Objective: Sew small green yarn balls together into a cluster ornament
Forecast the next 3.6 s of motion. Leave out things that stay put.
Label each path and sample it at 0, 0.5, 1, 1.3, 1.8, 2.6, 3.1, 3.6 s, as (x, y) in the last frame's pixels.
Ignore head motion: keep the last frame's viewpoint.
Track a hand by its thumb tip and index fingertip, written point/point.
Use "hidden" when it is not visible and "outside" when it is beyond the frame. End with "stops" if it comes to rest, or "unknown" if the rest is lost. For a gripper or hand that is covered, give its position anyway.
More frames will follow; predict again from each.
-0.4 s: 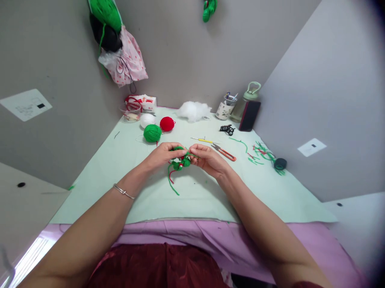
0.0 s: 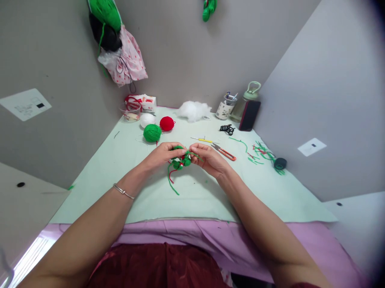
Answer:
sewing needle with green thread: hidden (192, 150) (194, 148) (200, 141) (201, 142) hidden hidden hidden
right hand: (190, 148)/(192, 150) (191, 148)/(194, 150) (194, 146)/(196, 148) (200, 141)/(201, 142) (195, 144)/(196, 146) (195, 146)/(195, 149) (191, 156)/(192, 160) (190, 155)/(189, 159)

